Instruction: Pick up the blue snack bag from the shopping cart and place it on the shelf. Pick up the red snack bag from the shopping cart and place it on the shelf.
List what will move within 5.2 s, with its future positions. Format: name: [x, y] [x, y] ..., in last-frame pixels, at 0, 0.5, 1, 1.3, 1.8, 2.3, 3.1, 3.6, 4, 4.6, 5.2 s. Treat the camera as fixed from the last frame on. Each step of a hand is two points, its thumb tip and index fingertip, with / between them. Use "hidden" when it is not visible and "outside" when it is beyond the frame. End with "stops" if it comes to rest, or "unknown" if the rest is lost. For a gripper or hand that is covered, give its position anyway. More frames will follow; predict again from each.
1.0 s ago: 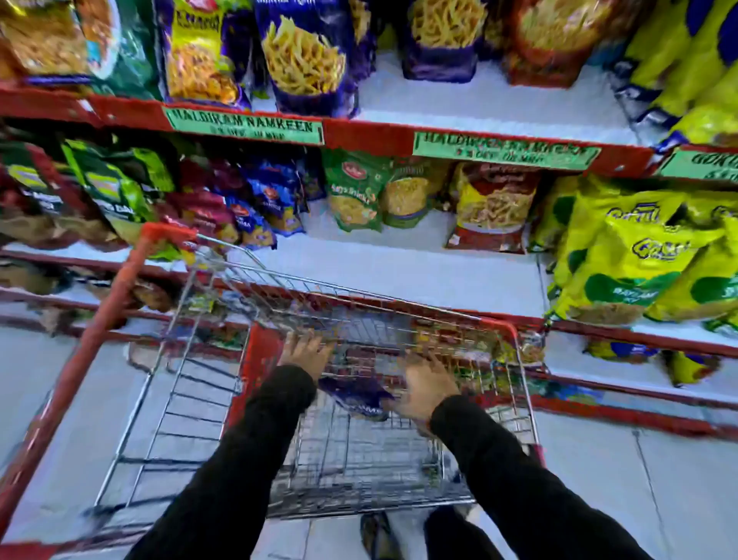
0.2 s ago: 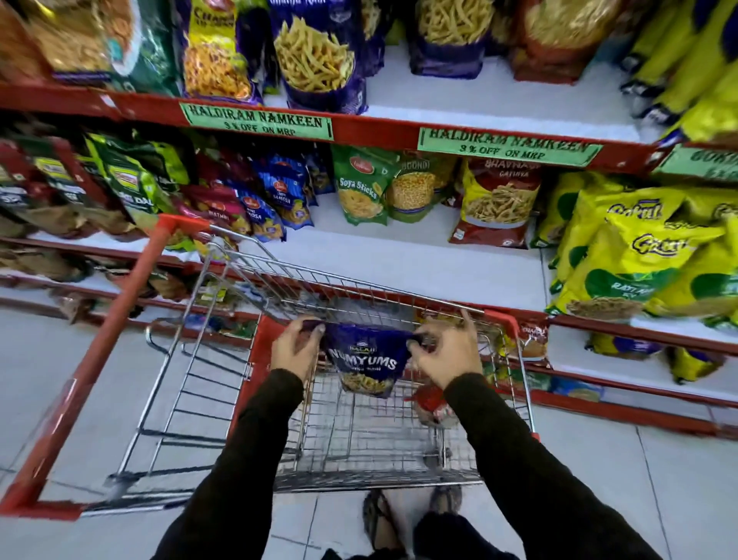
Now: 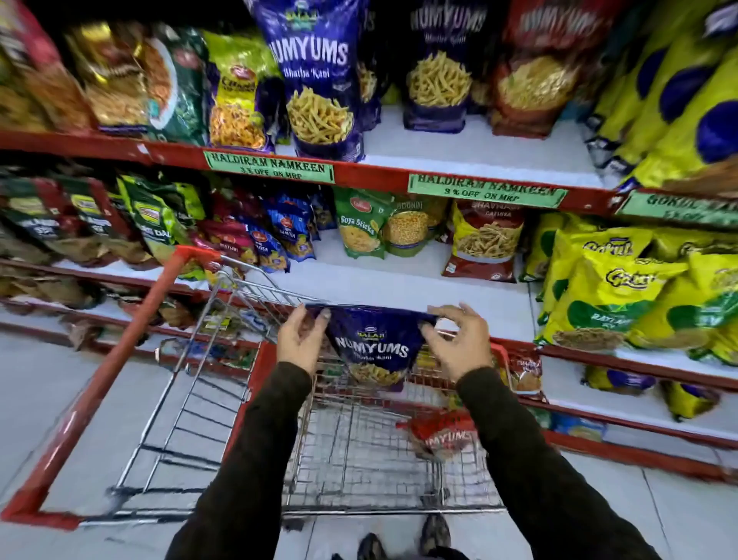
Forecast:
blue Numyums snack bag: [374, 346] [451, 187] [464, 72] [455, 52] [448, 62] [435, 75] [443, 70] stops
red Numyums snack bag: [443, 433] [443, 433] [443, 433] [443, 433] [443, 433] [443, 433] [443, 433] [443, 429] [447, 420] [496, 282] [602, 90]
left hand: [325, 316]/[318, 314] [382, 108]/[369, 115] outside outside [402, 67]/[396, 95] [380, 91]/[385, 108] [411, 250]/[413, 235] [401, 441]/[405, 417] [406, 401]/[399, 399] [446, 247]/[453, 244] [548, 21]/[541, 31]
right hand: [419, 324]/[423, 319] [530, 118]/[535, 123] outside outside [484, 73]/[476, 86] [479, 105]/[466, 116] [476, 262]/[470, 260] [494, 430]/[473, 412] [491, 408]/[489, 400] [560, 263]/[569, 258] [723, 2]/[720, 8]

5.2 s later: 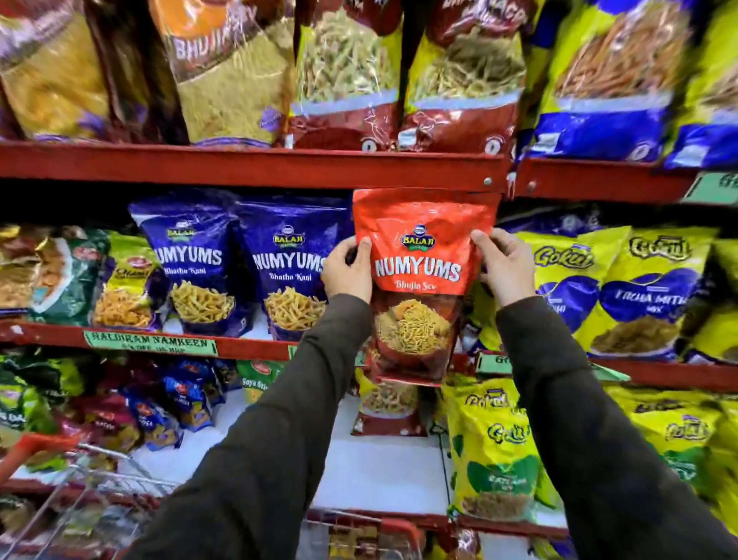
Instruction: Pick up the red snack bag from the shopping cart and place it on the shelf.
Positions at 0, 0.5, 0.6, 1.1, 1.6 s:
red Numyums snack bag: [417, 283] [418, 248] [417, 250] [413, 254] [412, 267]
left hand: [366, 239]/[367, 243] [373, 228]/[372, 228] [372, 230]/[367, 230] [373, 265]/[372, 269] [372, 286]/[374, 288]
right hand: [472, 234]/[469, 238] [459, 221]/[463, 219] [453, 226]/[459, 225] [438, 267]/[430, 272] [435, 286]/[420, 297]

